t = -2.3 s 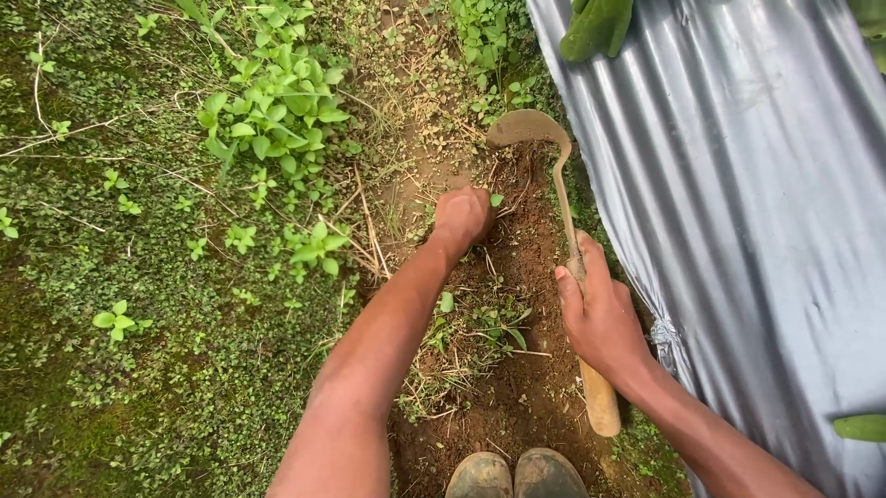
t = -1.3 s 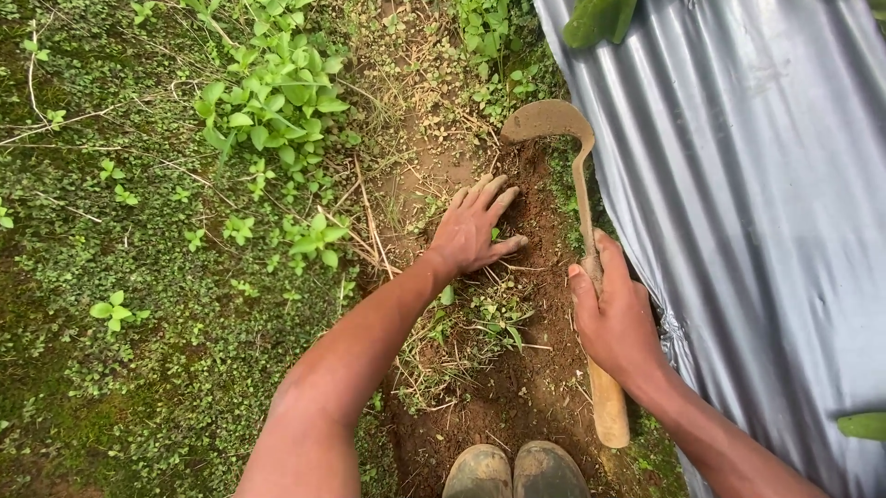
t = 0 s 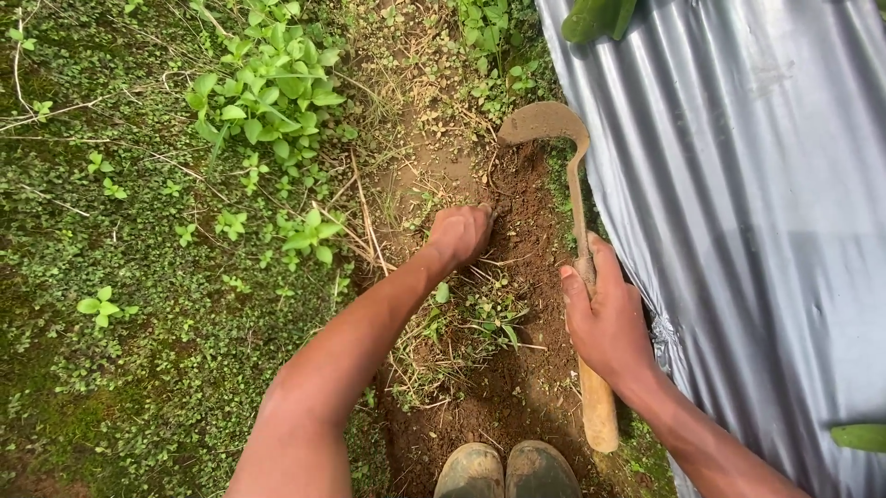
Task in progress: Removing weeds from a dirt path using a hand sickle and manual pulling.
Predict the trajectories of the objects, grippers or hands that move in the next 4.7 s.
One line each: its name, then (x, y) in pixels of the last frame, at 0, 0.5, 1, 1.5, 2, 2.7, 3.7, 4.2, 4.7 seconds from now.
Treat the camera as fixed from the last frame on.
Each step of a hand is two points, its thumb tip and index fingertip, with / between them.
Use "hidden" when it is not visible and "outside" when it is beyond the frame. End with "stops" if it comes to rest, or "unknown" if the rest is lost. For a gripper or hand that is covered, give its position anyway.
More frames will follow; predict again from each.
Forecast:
hand sickle with wooden handle: (580, 231) (580, 235) (561, 266) (562, 271) (559, 219) (530, 278) (554, 324) (609, 249) (617, 230)
left hand: (483, 222)/(476, 239) (495, 216)/(472, 189) (461, 208)/(455, 219) (453, 210)/(447, 220) (445, 215)/(442, 217) (447, 234)/(442, 246) (452, 287)/(453, 264) (480, 286)/(480, 266) (523, 246)/(498, 224)
right hand: (566, 273)/(576, 241) (562, 267)/(572, 236) (548, 293)/(556, 260) (556, 295)/(559, 263) (541, 251)/(545, 235) (515, 310)/(519, 299) (533, 356)/(537, 349) (587, 281)/(594, 260) (601, 270)/(606, 250)

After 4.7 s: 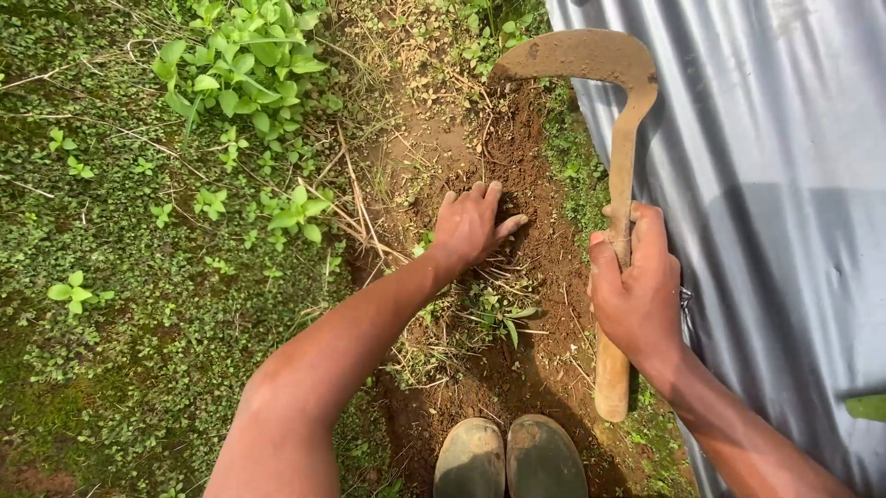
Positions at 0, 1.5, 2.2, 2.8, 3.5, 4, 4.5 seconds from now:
hand sickle with wooden handle: (620, 194) (628, 191) (576, 236) (559, 233) (499, 222) (504, 214) (498, 221)
left hand: (521, 217)/(495, 195) (521, 217)/(521, 218) (461, 282)/(448, 260) (462, 274)/(454, 271) (450, 272)/(446, 271) stops
right hand: (603, 238)/(608, 217) (603, 235)/(608, 209) (561, 265)/(563, 250) (550, 266)/(549, 254) (494, 239)/(494, 236) stops

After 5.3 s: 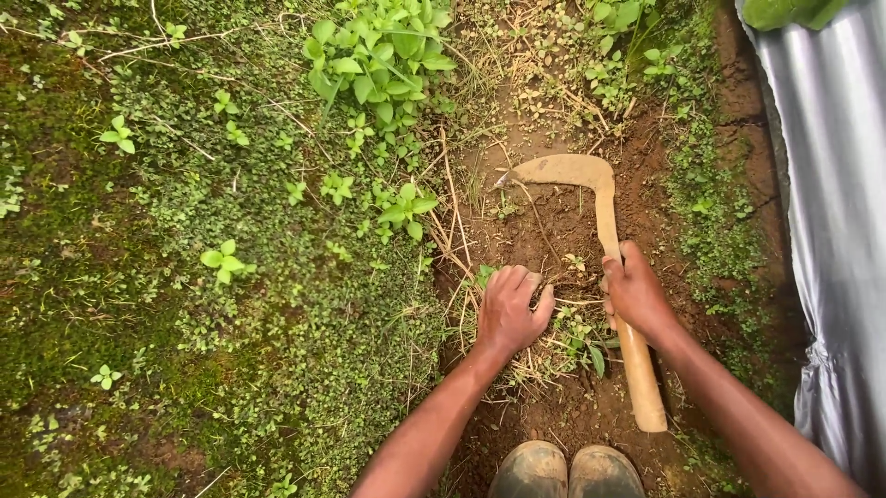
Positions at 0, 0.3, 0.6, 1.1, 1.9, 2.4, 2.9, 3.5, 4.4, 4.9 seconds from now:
hand sickle with wooden handle: (611, 249) (609, 257) (614, 275) (624, 303) (626, 280) (620, 242) (621, 291) (635, 325) (703, 326) (722, 321)
left hand: (545, 287)/(540, 288) (546, 289)/(539, 288) (545, 287)/(540, 286) (543, 287)/(532, 267) (543, 289)/(528, 267) (544, 288)/(530, 269) (544, 289)/(531, 268) (550, 290)/(542, 282) (488, 230)/(489, 226) (494, 252)/(492, 242)
right hand: (612, 261)/(608, 259) (612, 272)/(609, 270) (619, 295)/(614, 291) (629, 325)/(626, 320) (632, 300)/(628, 294) (621, 262)/(619, 257) (629, 313)/(626, 307) (640, 351)/(639, 339) (703, 359)/(703, 356) (716, 358)/(715, 355)

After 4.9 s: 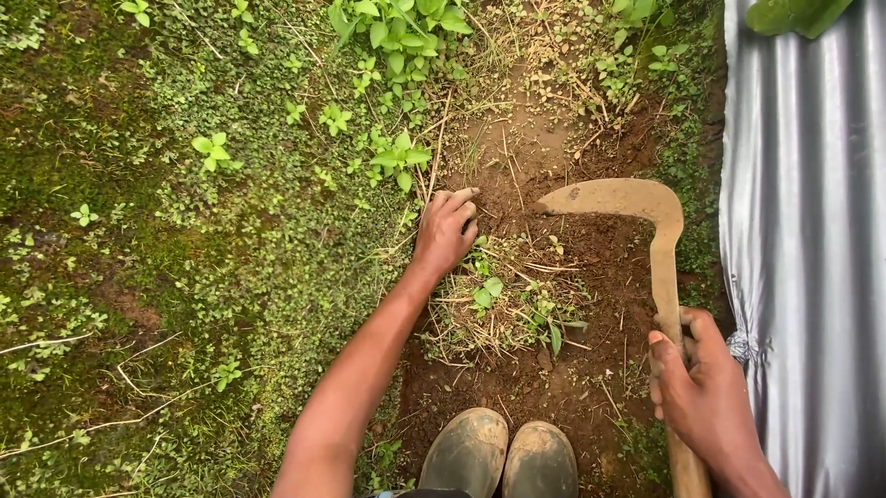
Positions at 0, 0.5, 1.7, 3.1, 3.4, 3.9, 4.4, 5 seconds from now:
hand sickle with wooden handle: (667, 304) (666, 305) (669, 305) (570, 222) (561, 233) (556, 246) (577, 258) (585, 221)
left hand: (478, 222)/(477, 212) (490, 239)/(492, 230) (482, 253)/(483, 251) (476, 252)/(473, 254) (476, 252)/(475, 255) (474, 250)/(476, 254) (482, 251)/(477, 229) (483, 252)/(478, 234)
right hand: (655, 337)/(655, 336) (653, 339)/(654, 338) (654, 335)/(657, 340) (566, 239)/(566, 235) (560, 246)/(560, 244) (559, 263)/(560, 258) (576, 271)/(579, 280) (580, 235)/(578, 237)

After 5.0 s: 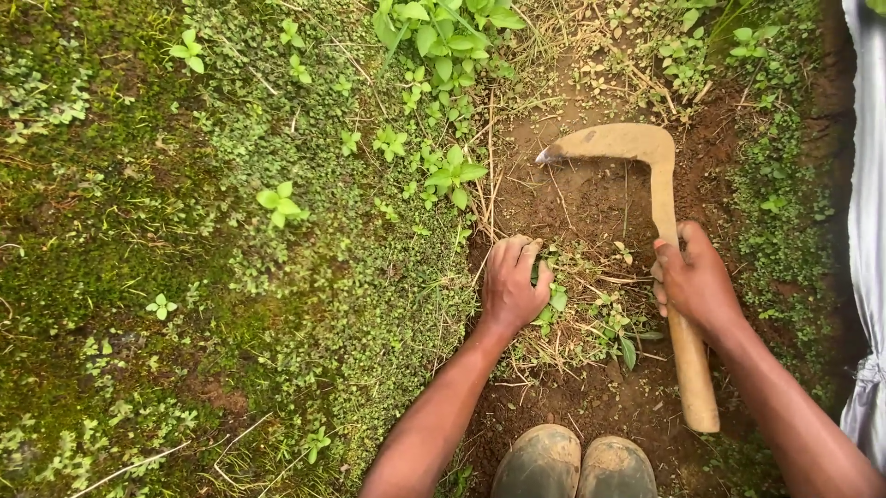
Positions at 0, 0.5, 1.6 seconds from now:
hand sickle with wooden handle: (666, 228) (655, 281) (671, 216)
right hand: (661, 244)/(658, 246) (658, 296)/(657, 283) (664, 232)/(664, 233)

